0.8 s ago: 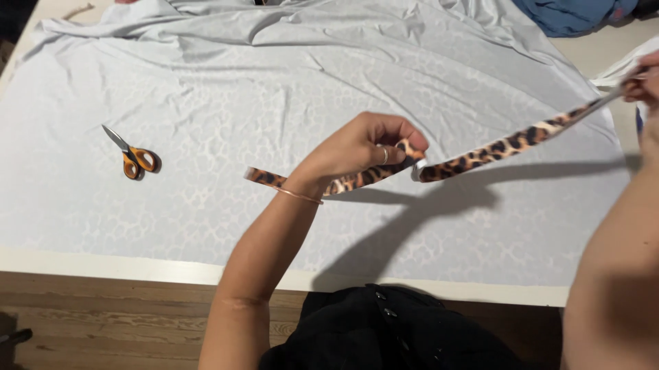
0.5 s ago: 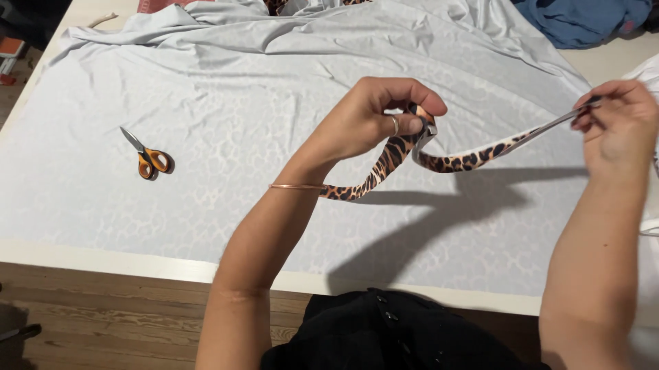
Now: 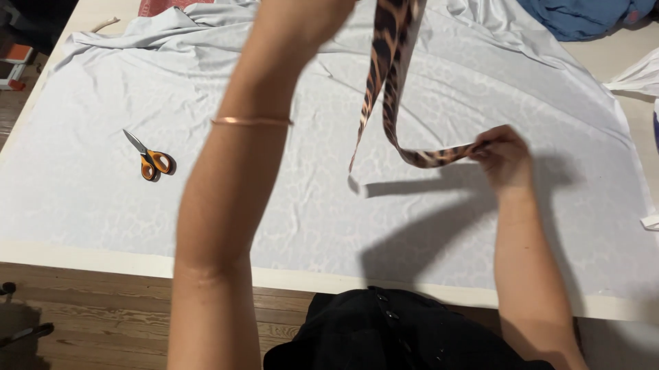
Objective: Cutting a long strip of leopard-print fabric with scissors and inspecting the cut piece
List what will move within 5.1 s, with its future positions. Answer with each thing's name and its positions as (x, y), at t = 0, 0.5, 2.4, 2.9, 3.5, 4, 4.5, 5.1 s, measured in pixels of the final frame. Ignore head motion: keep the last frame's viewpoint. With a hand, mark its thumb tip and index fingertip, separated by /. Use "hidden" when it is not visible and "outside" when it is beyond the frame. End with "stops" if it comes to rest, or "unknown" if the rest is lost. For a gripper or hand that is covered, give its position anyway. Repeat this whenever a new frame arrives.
leopard-print fabric strip: (392, 92) (361, 48) (132, 76) (69, 134) (151, 205) (228, 214) (341, 239) (323, 256)
left hand: (408, 7)/outside (327, 10)/outside outside unknown
right hand: (485, 145)/(487, 137) (388, 159)/(384, 174) (296, 153)/(290, 149) (238, 184)/(238, 174) (246, 223)/(244, 212) (449, 284)/(435, 265) (632, 318)/(620, 314) (576, 290)/(583, 281)

